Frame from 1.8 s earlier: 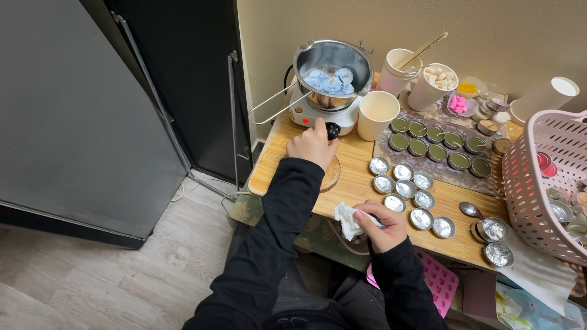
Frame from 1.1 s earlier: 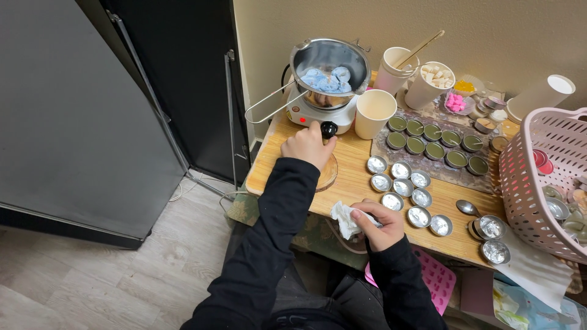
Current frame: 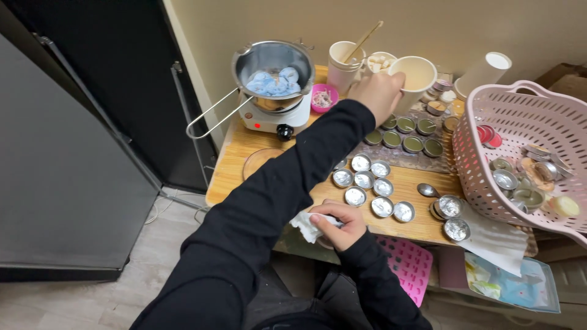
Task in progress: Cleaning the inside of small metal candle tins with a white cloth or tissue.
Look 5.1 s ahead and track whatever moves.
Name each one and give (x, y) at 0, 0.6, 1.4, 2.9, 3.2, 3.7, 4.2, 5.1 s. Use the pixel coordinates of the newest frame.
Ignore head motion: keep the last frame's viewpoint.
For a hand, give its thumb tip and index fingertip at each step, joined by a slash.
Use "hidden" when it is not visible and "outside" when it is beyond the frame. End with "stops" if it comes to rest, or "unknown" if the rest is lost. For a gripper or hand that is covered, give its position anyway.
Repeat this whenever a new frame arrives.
crumpled white tissue: (308, 225) (310, 226) (308, 229) (433, 238) (416, 232) (403, 233) (408, 232) (372, 224)
empty white paper cup: (411, 81) (411, 83) (421, 83) (415, 93) stops
small metal candle tin: (449, 206) (449, 206) (449, 206) (406, 220) (381, 221) (364, 226) (364, 228) (358, 215)
left hand: (403, 90)/(395, 86) (402, 88)/(402, 86) (418, 113)/(422, 96) (421, 242)/(433, 213) (402, 237)/(404, 216) (385, 238)/(393, 221) (392, 252)/(390, 216) (370, 219)/(370, 204)
right hand: (315, 219)/(311, 218) (310, 219)/(307, 219) (315, 223)/(313, 222) (434, 232)/(439, 227) (417, 230)/(426, 224) (404, 239)/(405, 225) (406, 233)/(407, 219) (369, 228)/(368, 210)

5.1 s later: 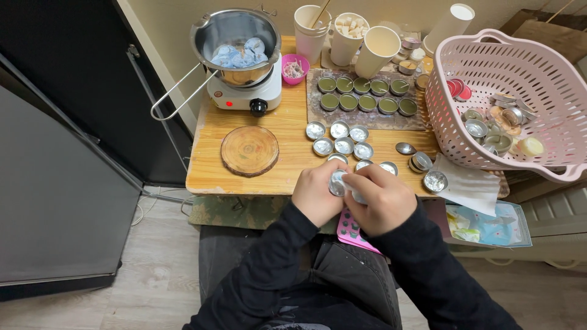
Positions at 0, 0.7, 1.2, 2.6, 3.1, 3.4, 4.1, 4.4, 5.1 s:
crumpled white tissue: (352, 190) hidden hidden (331, 172) (332, 174) (352, 170) (382, 170) (391, 172) (446, 187)
small metal candle tin: (338, 183) (337, 179) (335, 181) (331, 173) (332, 173) (335, 173) (314, 171) (313, 173) (319, 170)
left hand: (350, 186)/(349, 170) (349, 183)/(347, 170) (348, 186)/(346, 171) (342, 179)/(339, 164) (340, 175)/(339, 161) (350, 178)/(342, 160) (321, 185)/(311, 158) (321, 187)/(314, 156) (333, 185)/(322, 160)
right hand: (349, 194)/(346, 176) (344, 180)/(338, 167) (343, 177)/(337, 166) (344, 174)/(337, 168) (343, 176)/(339, 171) (345, 175)/(343, 166) (385, 167)/(383, 160) (397, 169)/(394, 161) (457, 183)/(456, 176)

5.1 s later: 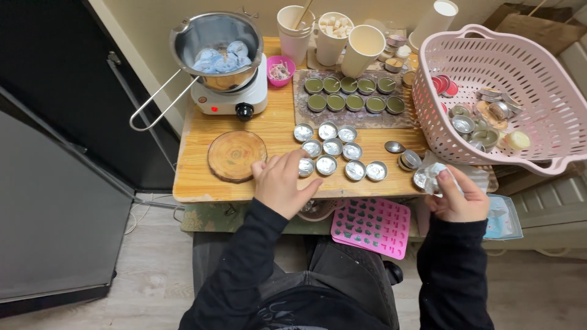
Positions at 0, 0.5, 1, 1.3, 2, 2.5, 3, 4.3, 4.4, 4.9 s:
crumpled white tissue: (432, 177) (457, 186) (461, 191) (467, 195) (411, 184) (352, 184) hidden hidden hidden hidden
small metal candle tin: (420, 180) (420, 180) (420, 180) (430, 178) (394, 182) (333, 182) (319, 182) (322, 179) (321, 181) (317, 176)
left hand: (319, 181)/(307, 156) (373, 179)/(380, 169) (397, 187)/(404, 162) (420, 190)/(427, 166) (402, 205)/(411, 172) (353, 198)/(347, 174) (336, 186)/(335, 170) (328, 179)/(326, 168) (323, 184)/(327, 171) (329, 185)/(325, 167)
right hand: (442, 173)/(441, 166) (466, 183)/(462, 176) (469, 187)/(469, 180) (475, 190)/(473, 184) (423, 183)/(417, 169) (363, 180)/(364, 168) (332, 183)/(320, 171) (336, 184)/(328, 177) (332, 190)/(327, 185) (321, 186)/(317, 177)

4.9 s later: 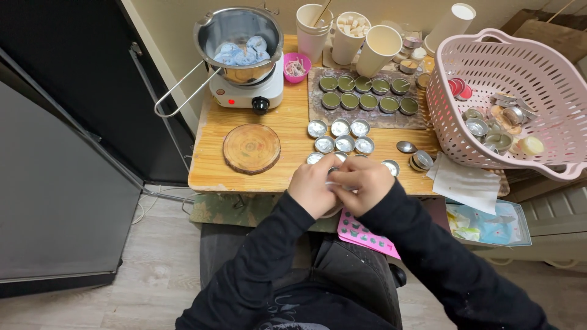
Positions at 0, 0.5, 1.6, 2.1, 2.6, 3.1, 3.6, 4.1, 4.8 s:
crumpled white tissue: hidden hidden hidden (330, 168) (333, 167) (337, 165) (340, 164) (412, 170) (418, 180)
small metal candle tin: (333, 176) (331, 175) (332, 174) (329, 165) (326, 164) (325, 165) (325, 165) (305, 167) (299, 149)
left hand: (344, 186)/(341, 167) (336, 179)/(337, 164) (334, 175)/(334, 159) (333, 172)/(331, 155) (332, 166)/(329, 151) (328, 168)/(328, 152) (333, 169)/(327, 151) (312, 178)/(301, 154) (304, 161)/(292, 122)
right hand: (337, 186)/(334, 177) (331, 186)/(325, 177) (338, 176)/(334, 162) (334, 170)/(330, 157) (332, 165)/(331, 154) (330, 164)/(323, 148) (331, 168)/(329, 163) (413, 164)/(412, 160) (421, 174)/(420, 170)

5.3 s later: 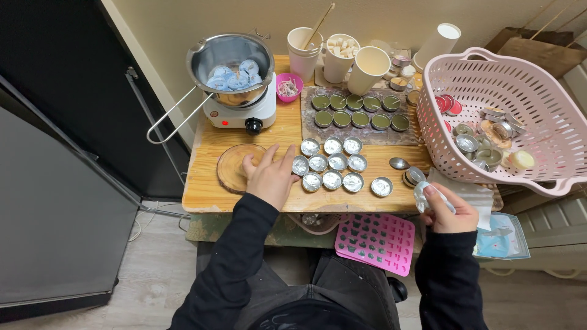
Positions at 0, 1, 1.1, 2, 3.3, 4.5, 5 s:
crumpled white tissue: (426, 196) (456, 212) (454, 212) (419, 192) (356, 190) (344, 189) (346, 196)
small metal candle tin: (415, 175) (415, 175) (415, 175) (411, 178) (339, 179) (335, 184) (335, 182)
left hand: (297, 178)/(291, 146) (385, 188)/(397, 173) (407, 191)/(408, 167) (413, 201)/(416, 162) (350, 192)/(349, 166) (352, 197)/(347, 181) (349, 195)/(348, 174)
right hand: (430, 189)/(429, 185) (461, 205)/(461, 202) (461, 205)/(459, 201) (427, 188)/(423, 178) (346, 192)/(343, 172) (343, 192)/(335, 174) (344, 194)/(333, 179)

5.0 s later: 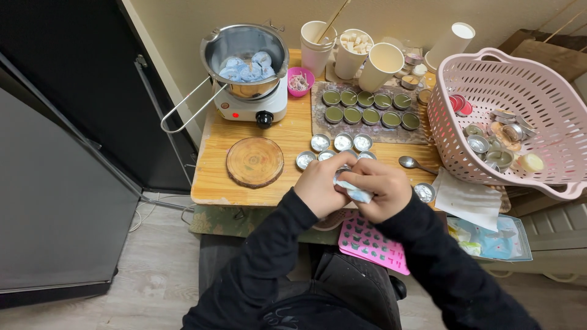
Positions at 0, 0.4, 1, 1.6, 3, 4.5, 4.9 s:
crumpled white tissue: (354, 192) (353, 195) (356, 196) (355, 192) (425, 187) (464, 209) (467, 212)
small metal candle tin: (343, 178) (342, 185) (347, 188) (346, 187) (358, 191) (387, 161) (387, 161)
left hand: (357, 191)/(356, 170) (352, 199)/(351, 181) (358, 200)/(355, 184) (358, 193)/(356, 178) (365, 211)/(366, 180) (422, 206)/(415, 185) (424, 211)/(432, 181)
right hand: (352, 189)/(342, 174) (362, 198)/(347, 184) (362, 201)/(347, 184) (357, 199)/(347, 180) (420, 185)/(415, 179) (463, 206)/(462, 200) (447, 205)/(456, 202)

